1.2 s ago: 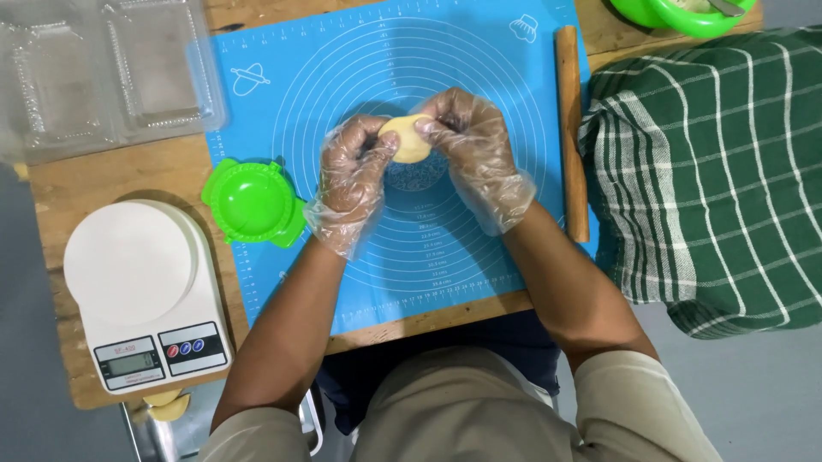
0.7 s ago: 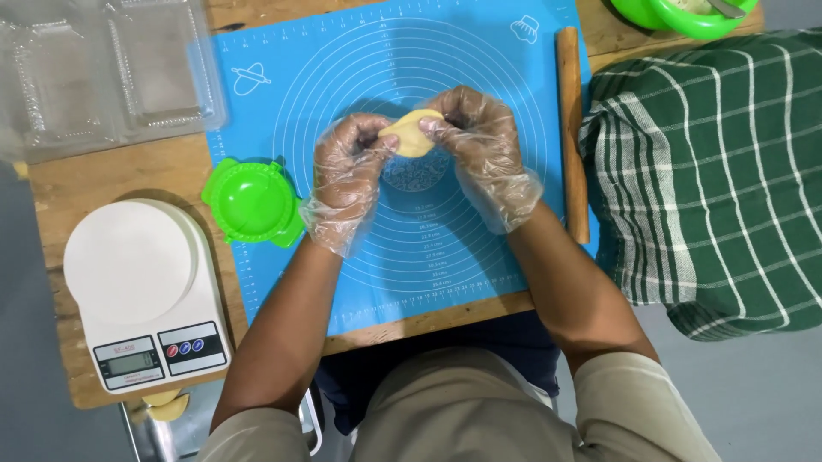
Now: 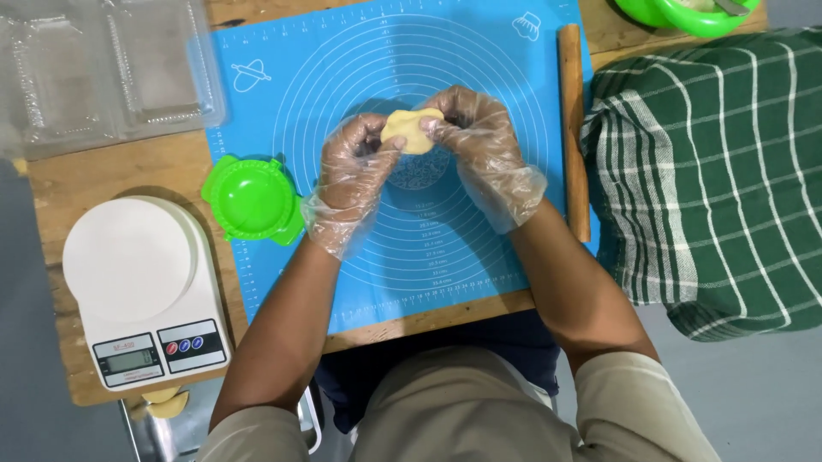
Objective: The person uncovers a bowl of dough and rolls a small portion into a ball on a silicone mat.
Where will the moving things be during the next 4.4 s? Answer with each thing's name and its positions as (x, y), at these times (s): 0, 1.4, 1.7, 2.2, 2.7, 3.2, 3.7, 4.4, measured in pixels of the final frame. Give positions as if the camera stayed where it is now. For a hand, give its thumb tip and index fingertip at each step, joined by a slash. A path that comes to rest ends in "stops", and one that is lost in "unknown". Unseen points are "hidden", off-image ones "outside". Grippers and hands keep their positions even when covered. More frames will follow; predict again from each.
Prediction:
left hand: (402, 140)/(396, 129) (418, 139)/(411, 125) (400, 137)/(397, 135) (415, 144)/(402, 129) (402, 138)/(397, 131) (405, 138)/(394, 126) (403, 135)/(392, 124) (413, 148)/(406, 147)
right hand: (421, 121)/(426, 118) (397, 132)/(407, 125) (418, 124)/(426, 123) (411, 123)/(414, 117) (410, 133)/(412, 115) (404, 127)/(406, 116) (405, 127)/(404, 109) (415, 126)/(426, 124)

